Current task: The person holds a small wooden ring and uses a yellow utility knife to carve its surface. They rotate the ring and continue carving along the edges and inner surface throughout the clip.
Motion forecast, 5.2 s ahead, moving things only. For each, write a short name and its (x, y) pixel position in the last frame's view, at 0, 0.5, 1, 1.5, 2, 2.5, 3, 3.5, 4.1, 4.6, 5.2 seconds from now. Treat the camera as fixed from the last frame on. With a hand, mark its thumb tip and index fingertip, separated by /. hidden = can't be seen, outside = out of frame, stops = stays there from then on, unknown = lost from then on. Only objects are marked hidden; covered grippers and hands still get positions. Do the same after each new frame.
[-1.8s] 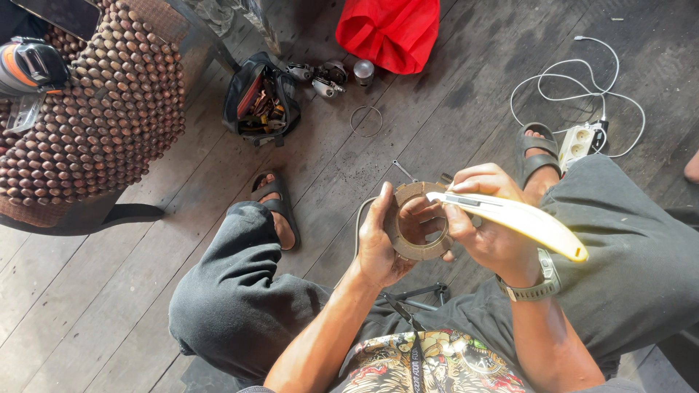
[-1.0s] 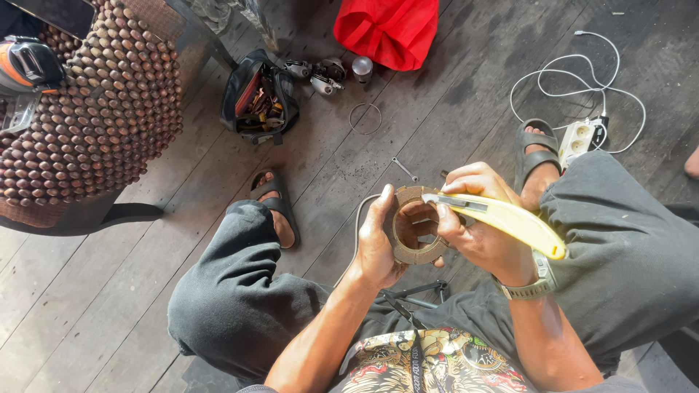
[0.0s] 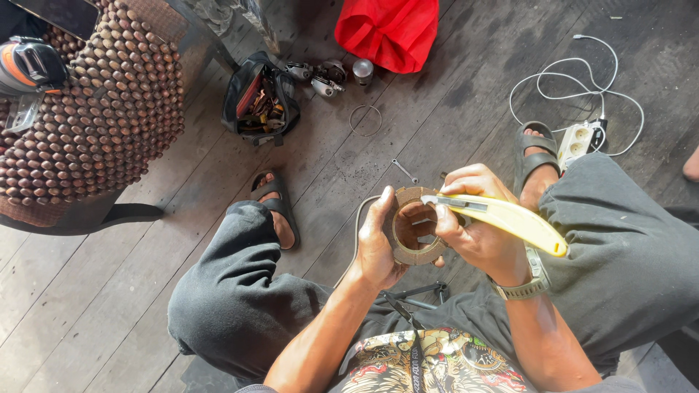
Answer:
yellow utility knife: (500, 215) (500, 216) (497, 216) (498, 218) (497, 222) (496, 232) (491, 240) (518, 235) (519, 239) (470, 254) (474, 256)
left hand: (382, 186)/(442, 205) (384, 186)/(444, 208) (383, 187)/(443, 208) (384, 189)/(442, 210) (382, 192)/(442, 211) (381, 193)/(440, 212) (386, 197)/(441, 211) (380, 193)/(445, 206) (376, 189)/(448, 195) (379, 192)/(431, 192) (384, 194)/(437, 185)
right hand: (438, 201)/(448, 194) (438, 200)/(449, 192) (439, 199)/(448, 191) (440, 199)/(450, 191) (438, 200)/(448, 194) (437, 205)/(447, 201) (434, 208)/(444, 206) (460, 198)/(474, 193) (462, 203)/(480, 196) (427, 211)/(429, 206) (425, 216)/(429, 210)

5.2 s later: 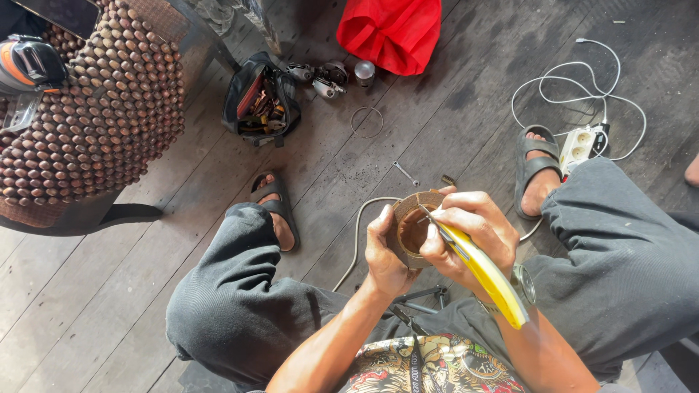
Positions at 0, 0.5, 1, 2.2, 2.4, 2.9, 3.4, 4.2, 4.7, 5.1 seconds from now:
brown grooved ring: (418, 230) (420, 232) (421, 234) (424, 235) (425, 236) (431, 243) (428, 235) (406, 233) (407, 244) (412, 254)
yellow utility knife: (479, 265) (479, 261) (485, 264) (486, 265) (487, 261) (547, 265) (479, 217) (488, 225) (507, 260) (496, 273)
left hand: (387, 200)/(441, 191) (391, 211)/(434, 198) (389, 208)/(436, 197) (393, 214)/(435, 201) (394, 215)/(437, 205) (393, 215)/(469, 202) (391, 206)/(454, 207) (379, 209)/(434, 208) (369, 226)/(429, 213) (374, 236)/(434, 219)
right hand: (429, 223)/(434, 218) (431, 218)/(436, 213) (433, 219)/(437, 216) (436, 218)/(439, 215) (437, 214)/(442, 212) (509, 225)/(534, 215) (429, 206)/(458, 169) (464, 194)/(464, 177) (494, 235)/(487, 210) (463, 246)/(482, 238)

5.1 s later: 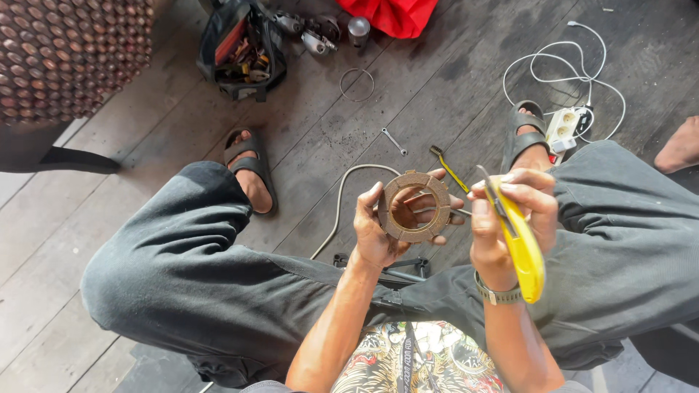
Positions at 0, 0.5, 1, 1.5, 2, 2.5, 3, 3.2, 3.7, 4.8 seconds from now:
brown grooved ring: (415, 207) (422, 216) (429, 218) (427, 219) (425, 222) (426, 222) (424, 222) (422, 223) (424, 223) (428, 226)
yellow utility knife: (517, 231) (483, 245) (477, 253) (466, 255) (459, 256) (459, 256) (458, 257) (456, 258) (460, 260) (466, 257)
left hand: (375, 184)/(444, 170) (383, 189)/(447, 182) (394, 193)/(455, 191) (395, 196)/(455, 195) (392, 195)/(449, 199) (396, 196)/(449, 196) (398, 192)/(450, 191) (395, 191)/(447, 188) (395, 198)/(446, 191) (394, 206)/(442, 202)
right hand: (482, 200)/(505, 191) (441, 209)/(461, 206) (436, 214)/(447, 211) (433, 215)/(439, 213) (428, 214)/(435, 212) (428, 212)/(435, 210) (428, 214)/(435, 212) (428, 217)/(434, 214) (430, 218)/(435, 219) (431, 214)/(440, 212)

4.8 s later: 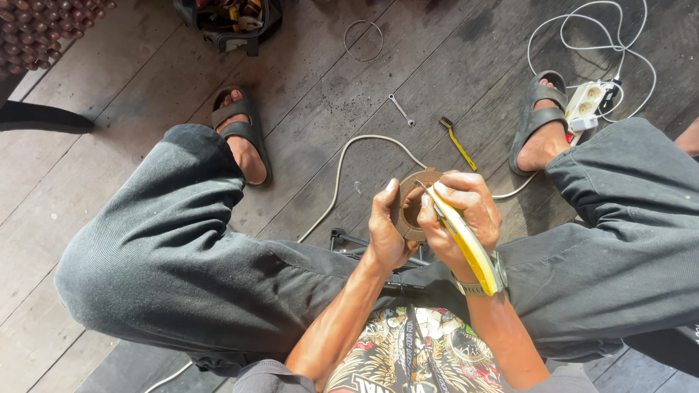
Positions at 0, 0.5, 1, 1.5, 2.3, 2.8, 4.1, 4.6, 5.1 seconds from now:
left hand: (389, 185)/(438, 182) (388, 172)/(443, 171) (385, 171)/(441, 169) (392, 176)/(441, 172) (389, 176)/(448, 172) (389, 183)/(450, 170) (390, 184)/(449, 170) (396, 183)/(454, 175) (396, 176)/(454, 173)

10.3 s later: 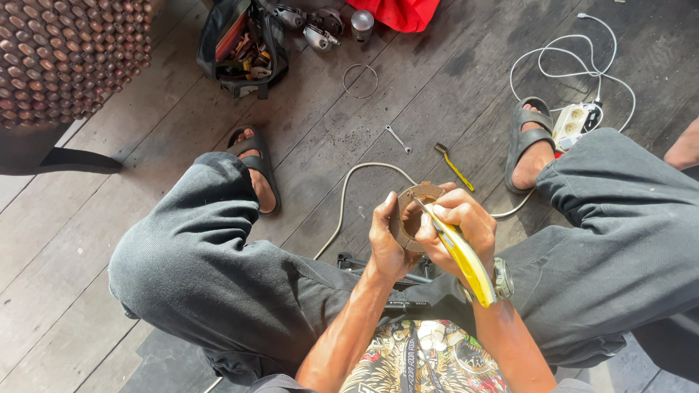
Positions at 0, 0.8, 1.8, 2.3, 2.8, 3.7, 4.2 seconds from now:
left hand: (389, 194)/(445, 190) (394, 194)/(445, 183) (387, 201)/(443, 190) (387, 195)/(438, 188) (385, 201)/(427, 194) (391, 210)/(432, 205) (388, 189)/(440, 189)

